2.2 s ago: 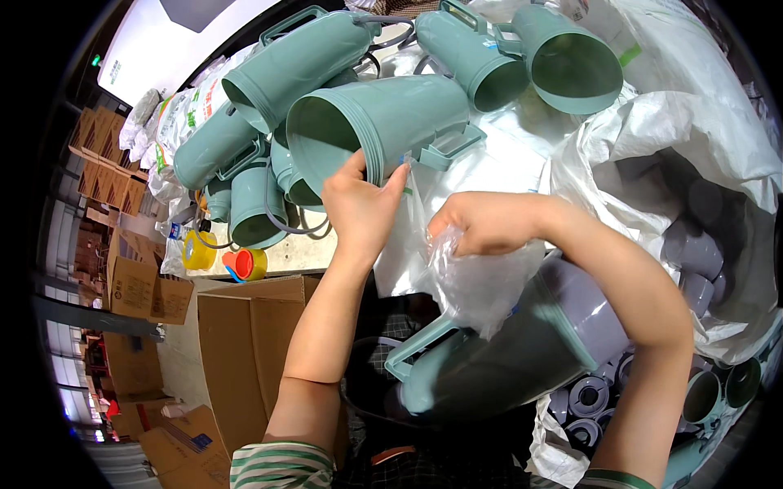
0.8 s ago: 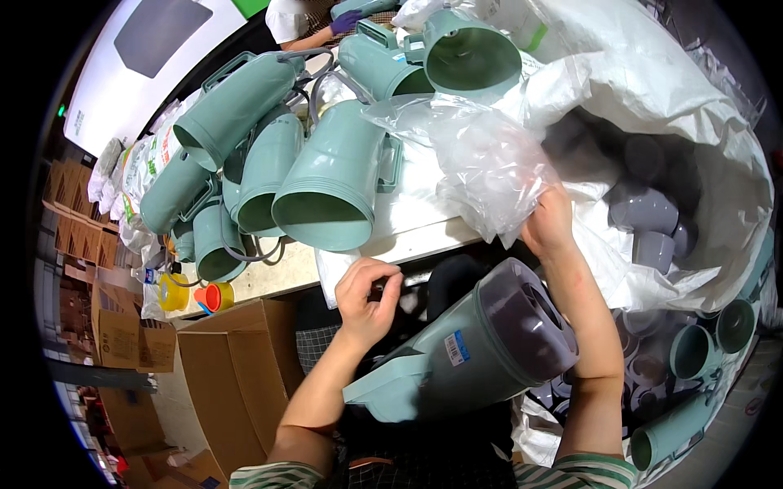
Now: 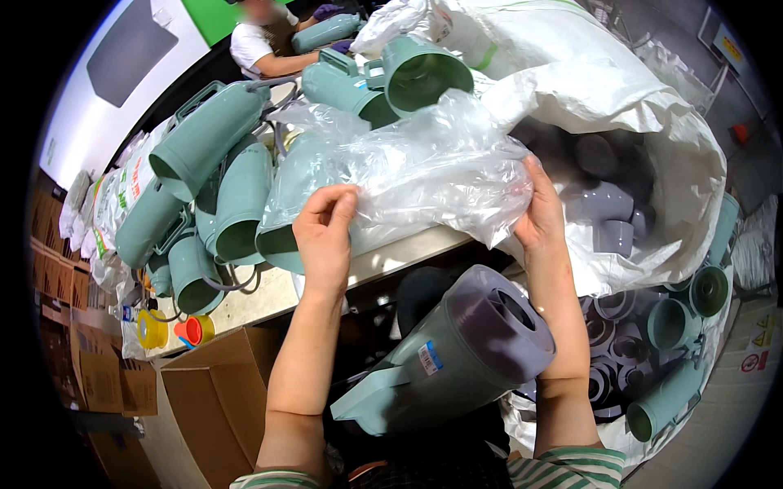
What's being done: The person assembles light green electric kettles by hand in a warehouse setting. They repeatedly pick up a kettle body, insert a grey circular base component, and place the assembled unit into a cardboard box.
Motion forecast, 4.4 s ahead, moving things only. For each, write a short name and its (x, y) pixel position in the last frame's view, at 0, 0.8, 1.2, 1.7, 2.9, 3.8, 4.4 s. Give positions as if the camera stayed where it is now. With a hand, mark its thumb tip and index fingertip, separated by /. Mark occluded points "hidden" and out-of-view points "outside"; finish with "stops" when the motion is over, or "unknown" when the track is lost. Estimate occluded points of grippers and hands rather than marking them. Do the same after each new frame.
green kettle with grey base and cap: (447, 355) (447, 355) (447, 355) (447, 355) (238, 457) (262, 429) hidden
green kettle body: (300, 202) (300, 202) (300, 202) (300, 202) (300, 202) (333, 325) (328, 333)
clear plastic bag: (428, 171) (375, 174) (404, 191) (459, 201) (245, 457) hidden hidden
left hand: (359, 205)/(363, 197) (440, 208)/(452, 203) (326, 210)/(358, 195) (428, 309)/(439, 286) (222, 476)/(223, 468) (317, 381)/(327, 364) (281, 427)/(271, 401)
right hand: (526, 158)/(513, 151) (487, 188)/(464, 181) (519, 186)/(522, 176) (563, 262)/(557, 264) (269, 419)/(261, 394) (341, 415)/(325, 402) (479, 267)/(532, 254)

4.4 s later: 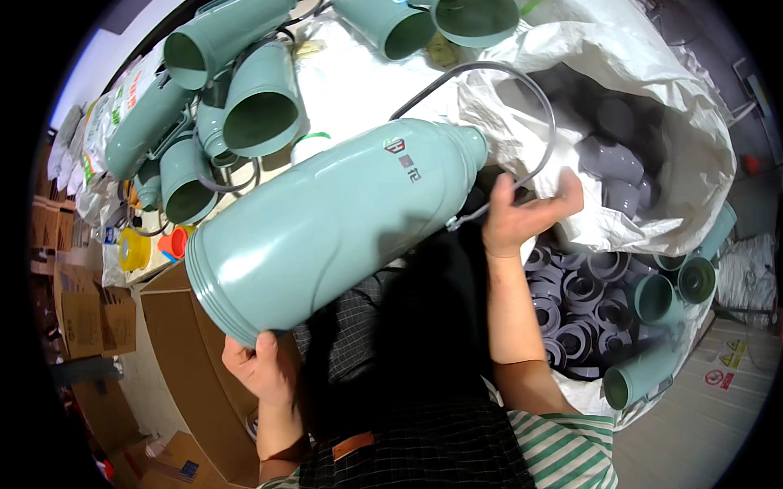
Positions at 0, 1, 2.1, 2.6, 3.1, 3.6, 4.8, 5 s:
green kettle body: (333, 226) (347, 355) (347, 333) (360, 192) (318, 155) (321, 195) (324, 213) (352, 193)
grey cup-shaped cap: hidden hidden hidden hidden hidden (580, 98) (466, 239) (476, 270)
left hand: (265, 338)/(256, 308) (369, 355)/(376, 310) (317, 373)/(330, 328) (248, 344)/(279, 294) (213, 250)/(221, 228) (220, 268)/(227, 247) (196, 260)/(204, 266) (175, 276)/(184, 284)
right hand: (509, 172)/(563, 169) (397, 257)/(395, 253) (380, 189)/(373, 207) (529, 93)/(559, 83) (512, 160)/(525, 130) (567, 103)/(577, 102) (479, 247)/(473, 175) (482, 237)/(455, 244)

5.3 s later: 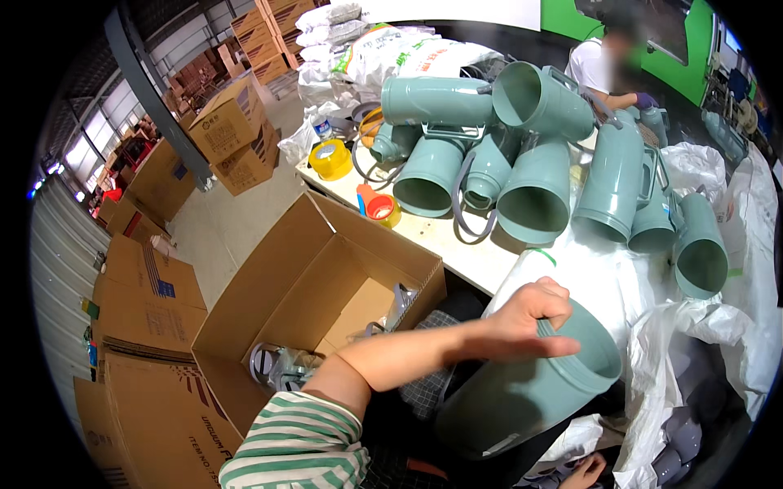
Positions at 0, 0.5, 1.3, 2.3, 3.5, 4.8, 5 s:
green kettle body: (526, 385) (550, 381) (558, 384) (552, 385) (535, 396) (518, 433) (520, 424)
grey circular base: hidden hidden hidden outside (592, 346) (604, 453) (600, 438)
left hand: (572, 350)/(535, 323) (595, 348)/(562, 326) (596, 327)/(566, 326) (594, 309)/(568, 317) (583, 347)/(584, 280) (501, 357)/(492, 363) (596, 322)/(592, 317)
right hand: (592, 456)/(595, 455) (531, 477)/(540, 476) outside outside (634, 394)/(628, 344) (647, 468)/(628, 465) (651, 443)/(630, 442)

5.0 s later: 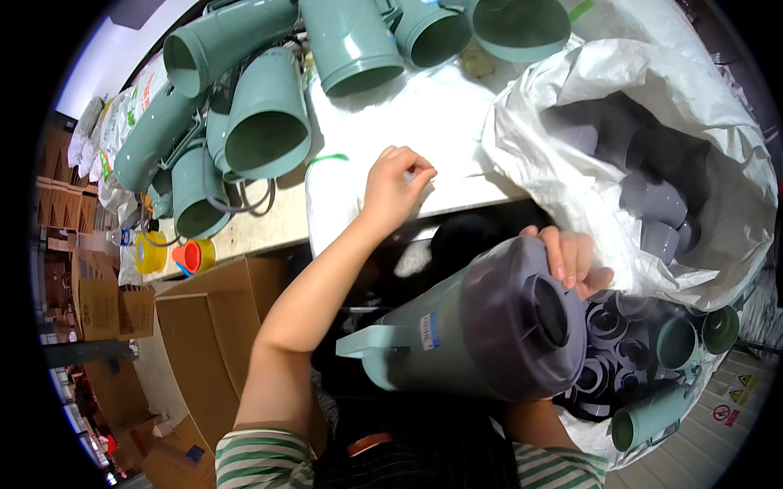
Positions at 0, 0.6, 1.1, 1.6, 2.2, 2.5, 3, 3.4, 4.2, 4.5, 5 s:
green kettle body: (434, 342) (416, 333) (416, 333) (382, 269) (301, 374) (309, 379) hidden hidden hidden hidden hidden
green kettle body: (516, 22) (516, 22) (516, 22) (516, 22) (516, 22) (499, 6) (442, 184) (402, 309) (369, 253) (360, 283) (310, 340)
clear plastic bag: (410, 134) (433, 150) (499, 177) (386, 215) (304, 374) (311, 379) hidden hidden hidden hidden hidden
grey cup-shaped cap: hidden hidden hidden hidden (284, 371) (297, 383) hidden hidden hidden hidden hidden
grey cup-shaped cap: hidden hidden hidden hidden hidden hidden hidden (678, 230) (658, 171) (500, 253) hidden
grey circular base: (524, 318) (507, 298) (507, 298) (352, 142) hidden hidden hidden hidden hidden hidden hidden
left hand: (433, 174)/(424, 174) (427, 187)/(441, 201) (398, 241)/(393, 232) (366, 414)/(365, 407) (269, 386)/(273, 375) (291, 395)/(300, 393) (223, 275)/(209, 262) (367, 187)/(381, 165) (252, 301)/(264, 279) (255, 301)/(270, 283) (176, 344)/(187, 281)
right hand: (611, 271)/(581, 281) (443, 195)/(441, 188) (575, 219)/(608, 204) (407, 342)/(418, 302) (363, 259)/(368, 229) outside/(524, 11) (612, 124)/(590, 119) (455, 177)/(445, 195) (645, 180)/(684, 177) (561, 251)/(537, 203) (464, 367)/(470, 345)

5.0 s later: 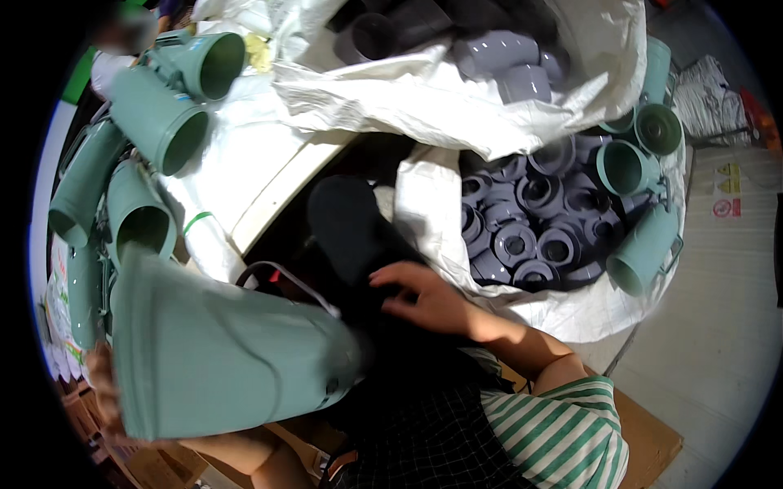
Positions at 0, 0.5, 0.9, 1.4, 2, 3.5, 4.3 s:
green kettle body: (226, 352) (276, 285) (262, 285) (228, 346) (241, 348) (327, 292) (329, 292)
clear plastic bag: hidden hidden hidden (149, 180) (149, 180) (262, 158) (287, 141)
grey circular base: hidden hidden (501, 212) (190, 258) (205, 265) (408, 233) (433, 122)
left hand: (130, 393)/(123, 349) (163, 237)/(178, 270) (157, 242)/(152, 207) (152, 331)/(162, 221) (161, 330)/(170, 249) (245, 170)/(252, 172) (253, 235)/(254, 229)
right hand: (386, 306)/(377, 283) (495, 156)/(512, 142) (506, 214)/(506, 181) (227, 262)/(227, 160) (240, 269)/(251, 178) (418, 114)/(401, 136) (406, 80)/(411, 65)

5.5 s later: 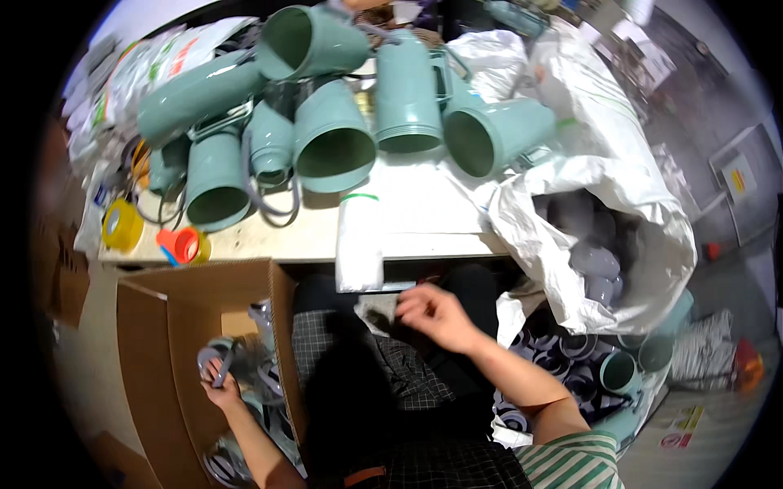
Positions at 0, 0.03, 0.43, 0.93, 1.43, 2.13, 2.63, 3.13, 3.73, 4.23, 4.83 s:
green kettle body: (499, 134) (499, 134) (526, 139) (397, 261) (359, 234) (410, 277) (373, 278) (432, 318) (455, 287) (469, 298) (451, 330)
grey cup-shaped cap: (213, 362) (216, 360) (225, 363) (244, 369) stops
grey cup-shaped cap: hidden hidden hidden hidden hidden (518, 270) (509, 293) hidden hidden hidden hidden
grey circular base: hidden hidden hidden hidden hidden hidden hidden hidden hidden (577, 257) (471, 259)
left hand: (199, 379)/(202, 365) (202, 378)/(207, 364) (223, 329)/(235, 319) (344, 324)/(340, 309) (257, 290)/(267, 271) (289, 291)/(301, 278) (259, 283)/(258, 267) (466, 250)/(442, 250) (458, 209)/(422, 233) (477, 248)/(458, 188) (452, 305)/(425, 216)
right hand: (408, 319)/(403, 300) (425, 300)/(425, 280) (519, 167)/(527, 153) (456, 304)/(466, 291) (548, 232)/(556, 220) (548, 255)/(530, 235) (581, 307)/(561, 266) (516, 343)/(515, 340) (527, 316)/(536, 312) (600, 264)/(582, 248) (536, 294)/(509, 234)

